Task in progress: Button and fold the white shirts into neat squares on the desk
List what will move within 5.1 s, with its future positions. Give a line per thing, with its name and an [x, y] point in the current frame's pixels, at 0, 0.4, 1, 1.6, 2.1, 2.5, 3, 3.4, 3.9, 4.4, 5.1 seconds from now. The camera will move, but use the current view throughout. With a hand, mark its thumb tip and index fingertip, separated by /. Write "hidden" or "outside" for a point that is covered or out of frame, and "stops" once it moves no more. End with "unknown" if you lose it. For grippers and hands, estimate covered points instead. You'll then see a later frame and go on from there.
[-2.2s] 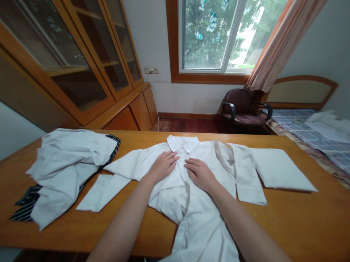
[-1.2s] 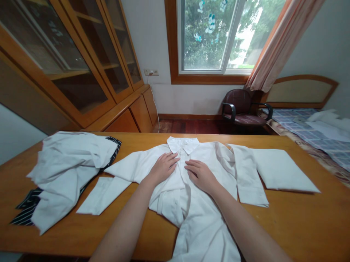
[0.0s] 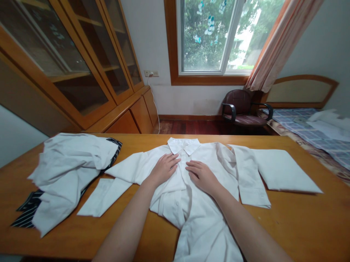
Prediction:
right hand: [191, 173]/[184, 169] [191, 173]/[184, 169] [191, 172]/[184, 169] [191, 173]/[184, 170] [191, 173]/[184, 170] [191, 172]/[184, 170] [191, 172]/[184, 169] [191, 172]/[184, 169] [191, 171]/[185, 170] [192, 171]/[186, 169] [206, 175]/[203, 163]

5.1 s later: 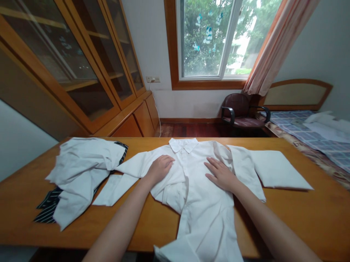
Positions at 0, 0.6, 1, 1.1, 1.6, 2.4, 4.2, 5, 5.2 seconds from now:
white collared long-sleeve shirt: [192, 185] [191, 177] [192, 175] [192, 175] [192, 176] [193, 174] [189, 177] [191, 179] [191, 180]
left hand: [172, 163]/[176, 162] [170, 165]/[173, 161] [171, 161]/[175, 158] [171, 160]/[175, 158] [169, 182]/[179, 176] [165, 172]/[165, 180] [164, 165]/[162, 155] [164, 186]/[158, 170] [172, 179]/[161, 165]
right hand: [207, 175]/[204, 164] [203, 162]/[200, 155] [208, 170]/[203, 164] [208, 169]/[204, 163] [196, 223]/[187, 198] [231, 168]/[231, 172] [207, 167]/[204, 160] [210, 167]/[208, 160] [210, 167]/[208, 161]

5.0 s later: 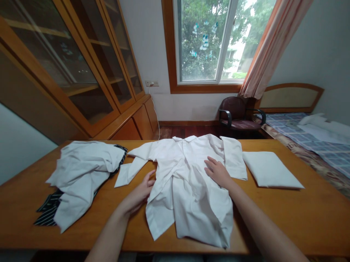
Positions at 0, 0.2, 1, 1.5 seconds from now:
left hand: [162, 186]/[156, 171] [170, 179]/[160, 166] [141, 191]/[145, 176] [167, 195]/[164, 191]
right hand: [207, 168]/[205, 161] [207, 168]/[205, 162] [207, 169]/[205, 162] [195, 185]/[200, 186]

